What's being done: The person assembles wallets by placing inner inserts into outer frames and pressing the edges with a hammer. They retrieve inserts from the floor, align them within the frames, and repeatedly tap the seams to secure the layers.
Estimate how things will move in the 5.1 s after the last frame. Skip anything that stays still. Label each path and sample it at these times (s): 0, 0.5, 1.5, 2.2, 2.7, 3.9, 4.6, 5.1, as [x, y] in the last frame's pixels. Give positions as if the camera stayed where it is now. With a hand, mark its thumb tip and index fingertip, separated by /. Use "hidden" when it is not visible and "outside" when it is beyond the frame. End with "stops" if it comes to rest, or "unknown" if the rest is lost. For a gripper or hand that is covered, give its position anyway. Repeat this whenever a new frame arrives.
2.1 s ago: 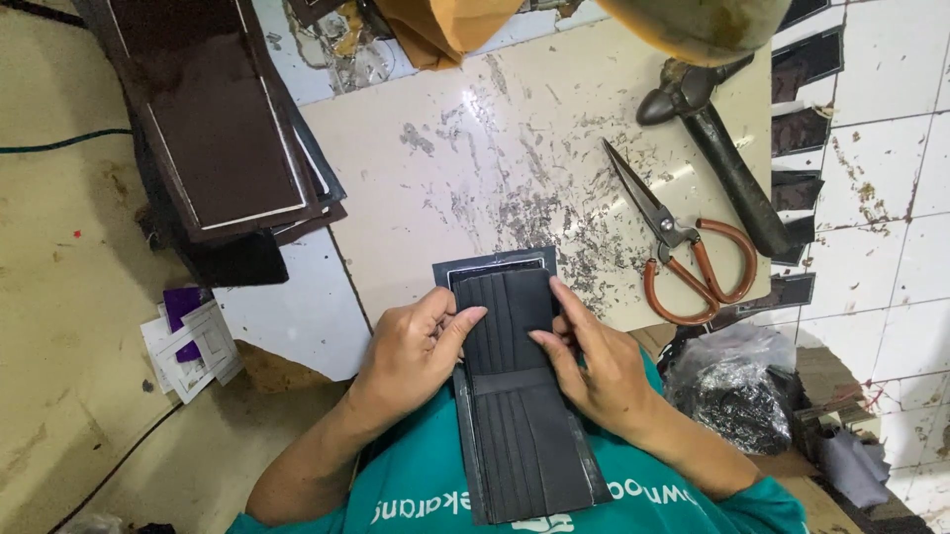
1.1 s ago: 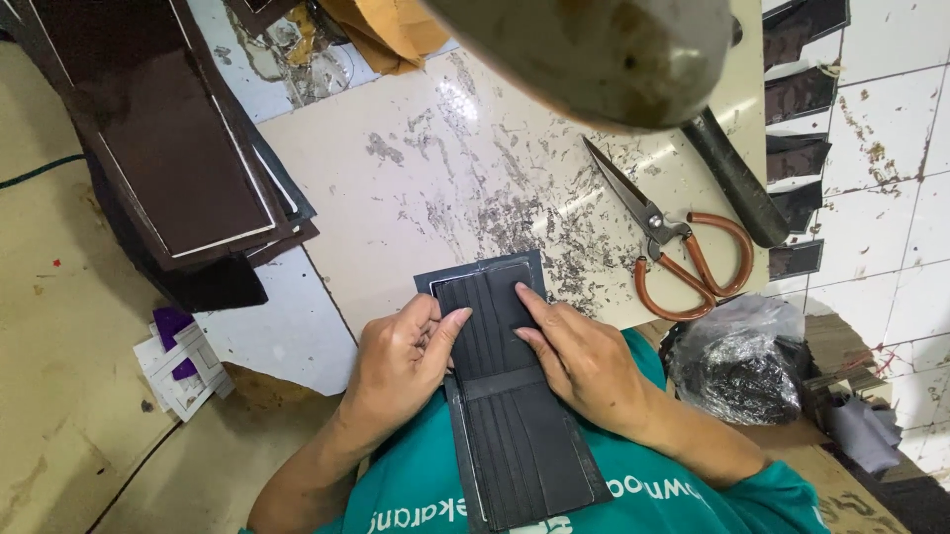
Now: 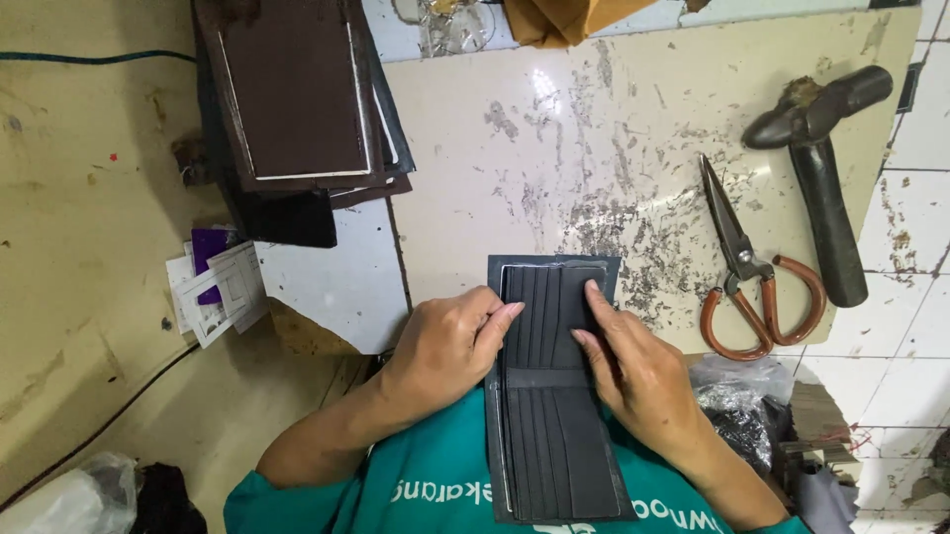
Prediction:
dark-handled hammer: [818, 175] [818, 175] [818, 175] [818, 175] [818, 175] [647, 407] [646, 393] [646, 319]
left hand: [512, 310]/[492, 325] [514, 307]/[489, 311] [559, 346]/[575, 287] [547, 366]/[574, 296] [555, 352]/[569, 296] [555, 360]/[569, 303] [557, 365]/[566, 309] [560, 362]/[564, 320]
right hand: [581, 340]/[588, 286] [583, 341]/[589, 288] [632, 328]/[625, 285] [618, 373]/[594, 349] [614, 381]/[588, 347] [652, 420]/[643, 390] [639, 399]/[640, 363] [636, 330]/[639, 283]

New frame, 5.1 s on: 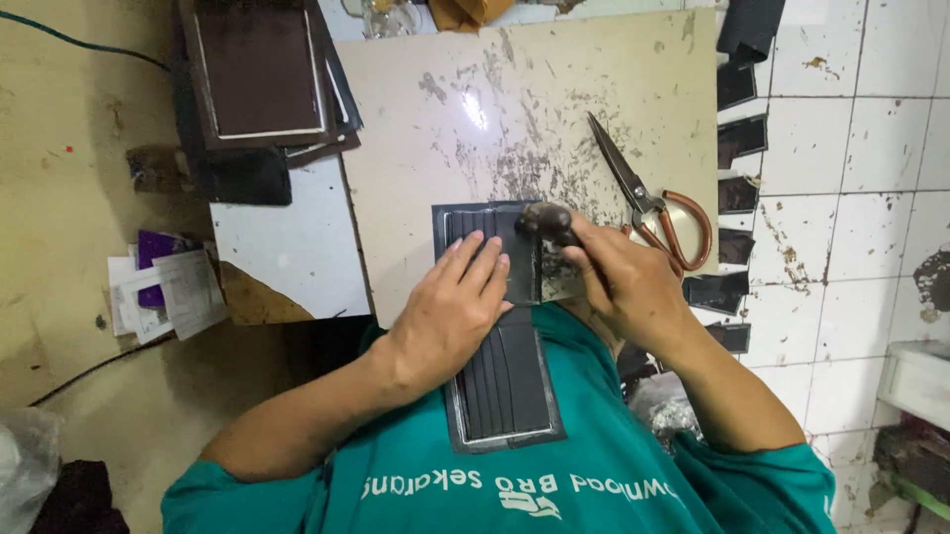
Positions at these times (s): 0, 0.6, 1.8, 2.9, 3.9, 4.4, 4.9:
black leather wallet with card-slot insert: [497, 320] [496, 321] [497, 322] [502, 319] [511, 297] [513, 276] [469, 208]
dark-handled hammer: [573, 242] [530, 224] [499, 229] [588, 243] [649, 205] [681, 77] [679, 112]
left hand: [510, 301]/[507, 257] [511, 301]/[507, 258] [504, 299]/[506, 264] [510, 298]/[512, 258] [489, 380]/[461, 372] [491, 332]/[489, 288] [441, 157]/[460, 119]
right hand: [566, 250]/[561, 212] [530, 231]/[523, 192] [502, 234]/[490, 196] [588, 251]/[578, 218] [655, 210]/[657, 170] [671, 87]/[692, 60] [636, 134]/[643, 109]

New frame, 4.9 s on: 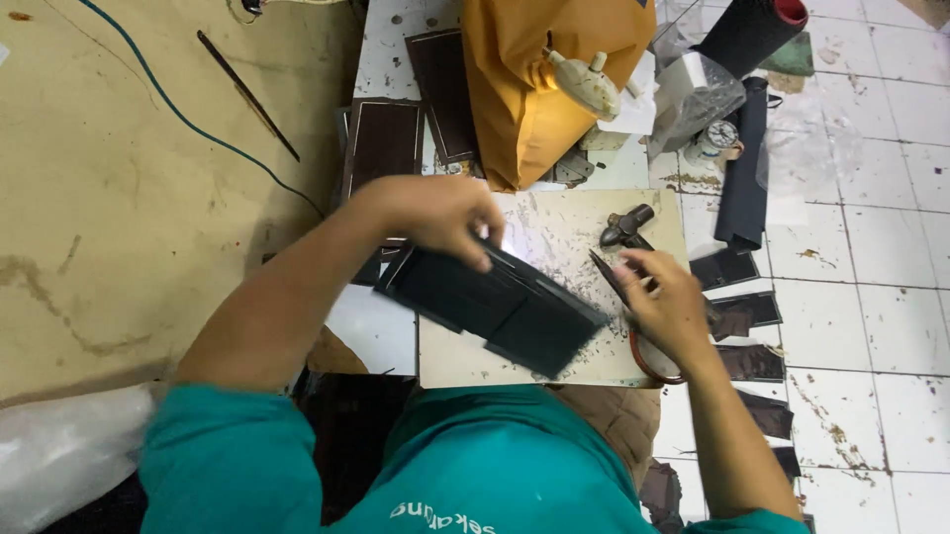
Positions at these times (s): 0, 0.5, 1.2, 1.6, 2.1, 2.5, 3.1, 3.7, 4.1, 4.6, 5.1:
black leather wallet with card-slot insert: [493, 307] [506, 294] [513, 337] [527, 334] [528, 330] [523, 360] [515, 379] [518, 379] [516, 379] stops
left hand: [478, 270]/[493, 250] [491, 257]/[480, 215] [532, 297]/[538, 270] [506, 290]/[513, 279] [471, 408]/[501, 377] [482, 417]/[489, 401] [493, 329]/[486, 331] [493, 331]/[482, 333] [494, 331]/[481, 338] [492, 332]/[480, 339] [493, 333]/[484, 346]
right hand: [617, 271]/[621, 256] [552, 348]/[547, 323] [545, 312]/[539, 301] [555, 300]/[548, 296] [550, 326]/[546, 324] [550, 361]/[547, 338] [536, 372]/[557, 329] [537, 366]/[548, 330] stops

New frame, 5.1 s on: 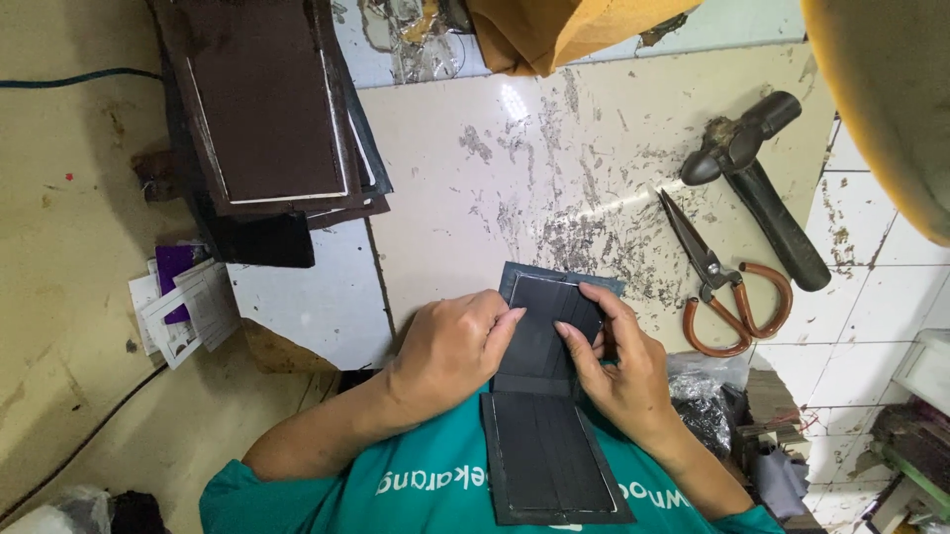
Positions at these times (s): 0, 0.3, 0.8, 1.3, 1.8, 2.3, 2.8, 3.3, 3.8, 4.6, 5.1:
black leather wallet with card-slot insert: [543, 389] [544, 389] [552, 389] [561, 382] [561, 382] [558, 384] [554, 389] [569, 390] [574, 385] [565, 379] [562, 357]
dark-handled hammer: [758, 194] [758, 194] [758, 194] [758, 194] [758, 194] [758, 194] [758, 194] [758, 194] [758, 194] [758, 194] [802, 159]
left hand: [513, 311]/[501, 326] [512, 309]/[499, 326] [522, 304]/[531, 278] [518, 300]/[527, 266] [517, 300]/[525, 266] [521, 306]/[520, 267] [520, 312]/[518, 273] [532, 331]/[545, 272] [523, 346]/[545, 272] [532, 351]/[549, 298] [528, 335]/[546, 280]
right hand: [565, 330]/[584, 281] [563, 328]/[583, 279] [571, 322]/[609, 272] [585, 334]/[607, 296] [583, 337]/[606, 291] [584, 330]/[601, 294] [575, 326]/[595, 294] [537, 370]/[557, 300] [529, 358]/[559, 297] [570, 358]/[592, 306] [795, 189]/[815, 152]

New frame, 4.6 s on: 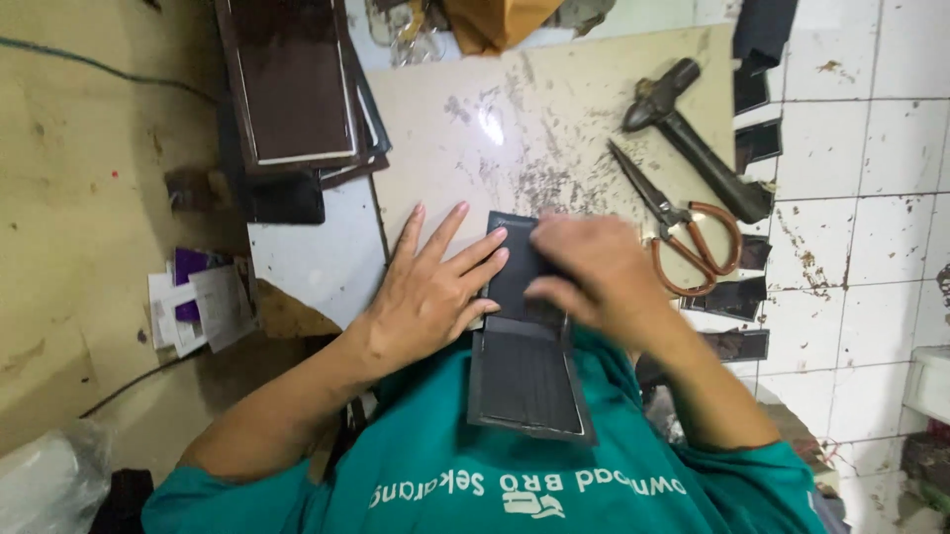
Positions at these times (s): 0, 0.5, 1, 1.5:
dark-handled hammer: [689, 141] [668, 131] [618, 239] [613, 229]
right hand: [521, 291]/[531, 241] [664, 147]/[675, 127] [619, 250]/[612, 215] [610, 243]/[608, 202]

